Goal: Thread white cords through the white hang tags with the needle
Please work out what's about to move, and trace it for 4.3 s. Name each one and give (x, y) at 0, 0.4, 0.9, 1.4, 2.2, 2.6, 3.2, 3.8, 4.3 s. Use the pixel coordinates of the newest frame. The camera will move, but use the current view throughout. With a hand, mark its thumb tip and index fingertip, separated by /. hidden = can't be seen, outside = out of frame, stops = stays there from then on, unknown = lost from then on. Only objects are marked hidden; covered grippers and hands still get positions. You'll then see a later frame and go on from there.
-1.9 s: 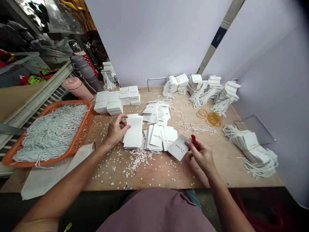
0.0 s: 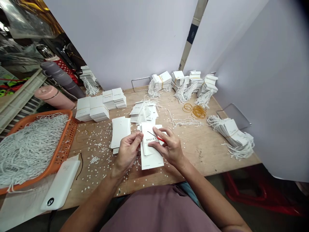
red-handled needle: (158, 138) (173, 137) (186, 123) (165, 128) (166, 124) (171, 135) (181, 140) (218, 140) (216, 137)
large white hang tag: (152, 158) (150, 132) (147, 139) (149, 135) (150, 139) (149, 142) (157, 146) (202, 150) (199, 148)
small printed white hang tag: (151, 140) (163, 148) (165, 134) (151, 142) (150, 144) (149, 146) (157, 147) (199, 150) (196, 148)
left hand: (144, 135)/(147, 135) (148, 134)/(149, 132) (146, 131)/(140, 117) (145, 131)/(142, 124) (146, 130)/(146, 127) (150, 134)/(149, 132) (158, 135)/(156, 133) (173, 119)/(177, 120) (176, 119)/(175, 119)
right hand: (151, 143)/(152, 129) (166, 141)/(166, 133) (169, 129)/(172, 132) (155, 134)/(161, 138) (154, 133)/(156, 124) (155, 136)/(151, 132) (170, 139)/(165, 135) (210, 135)/(204, 132) (206, 133)/(201, 131)

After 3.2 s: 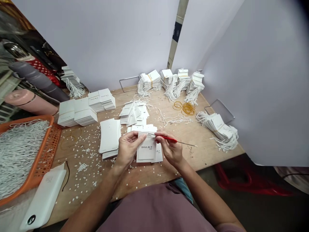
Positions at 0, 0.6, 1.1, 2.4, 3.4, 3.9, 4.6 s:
red-handled needle: (169, 139) (205, 136) (203, 133) (180, 113) (177, 115) (187, 113) (184, 119)
large white hang tag: (146, 147) (187, 148) (185, 146) (171, 130) (166, 130) (170, 130) (160, 131)
small printed white hang tag: (147, 148) (189, 147) (186, 145) (172, 129) (167, 129) (171, 129) (161, 130)
white cord: hidden hidden (169, 117) (162, 116) (160, 116) (162, 112) (174, 118)
left hand: (147, 136)/(145, 134) (163, 118)/(167, 118) (166, 117)/(165, 118) (163, 117)/(162, 116) (162, 116)/(160, 116) (157, 112)/(157, 114) (165, 118)/(159, 125)
right hand: (159, 139)/(153, 135) (198, 132)/(193, 129) (194, 130)/(189, 128) (175, 111)/(173, 112) (173, 112)/(170, 114) (181, 110)/(177, 111) (174, 120)/(174, 114)

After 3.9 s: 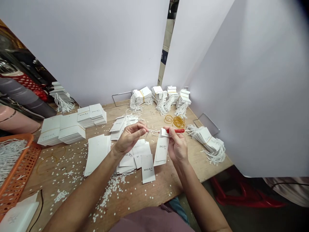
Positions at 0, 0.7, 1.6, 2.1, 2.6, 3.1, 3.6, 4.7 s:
red-handled needle: (177, 131) (174, 137) (186, 143) (169, 137) (162, 138) (172, 130) (159, 122) (151, 154)
large white hang tag: (161, 148) (151, 149) (149, 142) (146, 152) (148, 155) (136, 171) (127, 127) (124, 127)
small printed white hang tag: (162, 147) (152, 148) (149, 144) (149, 150) (150, 156) (138, 171) (127, 127) (124, 127)
white cord: (153, 131) (164, 136) (158, 142) (161, 142) (160, 146) (157, 146) hidden hidden
large white hang tag: (96, 153) (96, 153) (96, 153) (96, 153) (96, 153) (96, 153) (96, 153) (92, 159)
left hand: (147, 131)/(148, 133) (156, 136)/(151, 143) (150, 139)/(150, 143) (147, 146)/(154, 141) (150, 150)/(156, 152) (150, 162)/(149, 167) (133, 119)/(127, 113) (103, 158)/(102, 142)
right hand: (171, 128)/(167, 128) (165, 137)/(164, 132) (170, 147)/(163, 144) (153, 147)/(153, 139) (155, 153)/(156, 150) (162, 137)/(167, 139) (151, 124)/(152, 122) (150, 167)/(151, 159)

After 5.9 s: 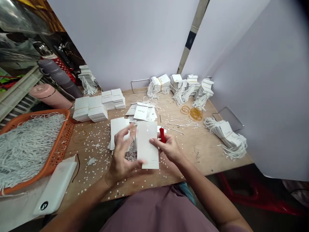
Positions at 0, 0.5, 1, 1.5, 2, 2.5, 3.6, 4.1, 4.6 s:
red-handled needle: (162, 132) (167, 132) (164, 127) (170, 138) (188, 136) (213, 145) (189, 133) (198, 134) (214, 132)
small printed white hang tag: hidden (161, 149) (161, 145) (159, 145) (163, 145) (209, 148) (203, 144) (195, 138) (178, 143)
large white hang tag: (147, 145) (155, 141) (160, 141) (158, 144) (162, 146) (200, 151) (197, 146) (184, 143) (174, 146)
white cord: hidden hidden hidden hidden hidden hidden (168, 114) (171, 135) (174, 131)
left hand: (148, 153)/(146, 137) (147, 134)/(149, 136) (151, 135)/(151, 135) (152, 135)/(153, 135) (155, 137)/(153, 135) (179, 137)/(179, 136) (169, 116)/(166, 120) (178, 145)/(173, 144) (167, 134)/(160, 144)
right hand: (147, 139)/(152, 142) (161, 141)/(163, 134) (156, 137)/(162, 129) (161, 138)/(156, 136) (181, 134)/(174, 134) (205, 141)/(199, 139) (184, 131)/(180, 133) (185, 132)/(185, 130) (201, 130)/(194, 127)

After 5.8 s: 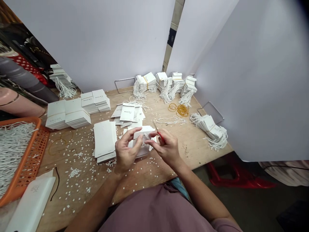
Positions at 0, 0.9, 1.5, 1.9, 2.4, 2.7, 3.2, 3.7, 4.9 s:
red-handled needle: (160, 135) (172, 135) (157, 138) (160, 138) (179, 132) (157, 134) (164, 120) (156, 106) (131, 130)
small printed white hang tag: (141, 145) (138, 140) (139, 142) (136, 140) (136, 146) (136, 150) (137, 147) (127, 112) (127, 112)
large white hang tag: (141, 146) (138, 141) (138, 142) (136, 141) (135, 147) (135, 151) (137, 147) (127, 113) (127, 113)
white cord: (144, 139) (158, 143) (146, 139) (143, 141) (154, 138) (157, 143) (152, 137) hidden hidden
large white hang tag: (104, 138) (104, 138) (104, 138) (104, 138) (104, 138) (104, 138) (104, 138) (104, 138) (117, 145)
left hand: (143, 137)/(140, 129) (142, 140)/(140, 137) (142, 143)/(144, 140) (138, 142)/(140, 138) (137, 144)/(143, 142) (141, 153)/(151, 148) (142, 149)/(143, 148) (126, 102)/(121, 96) (112, 134)/(110, 125)
right hand: (149, 141)/(151, 138) (169, 147)/(168, 154) (144, 148)/(146, 144) (148, 143)/(146, 142) (164, 144)/(154, 142) (146, 147)/(142, 142) (159, 125)/(156, 128) (151, 110)/(151, 106) (120, 141)/(123, 137)

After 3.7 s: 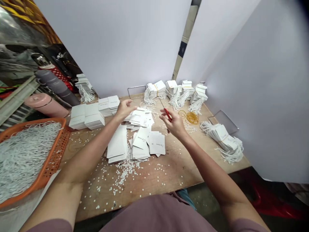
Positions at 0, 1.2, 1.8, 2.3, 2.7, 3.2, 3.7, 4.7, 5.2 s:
red-handled needle: (166, 112) (142, 135) (152, 137) (138, 132) (129, 131) (118, 153) (120, 153) (173, 131) (158, 134)
large white hang tag: (117, 143) (127, 148) (133, 149) (121, 148) (113, 147) (114, 142) (113, 138) (135, 150) (148, 149)
small printed white hang tag: hidden hidden hidden hidden hidden (154, 143) (154, 143) (160, 143) (149, 154)
left hand: (137, 107)/(134, 102) (126, 137)/(123, 129) (129, 136)/(128, 136) (110, 142)/(119, 141) (104, 142)/(109, 142) (109, 136)/(110, 136) (105, 139)/(106, 137) (135, 144)/(135, 142) (146, 144)/(148, 149)
right hand: (162, 116)/(162, 112) (132, 144)/(134, 140) (139, 146)/(144, 136) (127, 139)/(130, 138) (119, 138)/(123, 137) (119, 159)/(117, 152) (122, 153)/(121, 154) (165, 136)/(167, 138) (151, 142)/(157, 145)

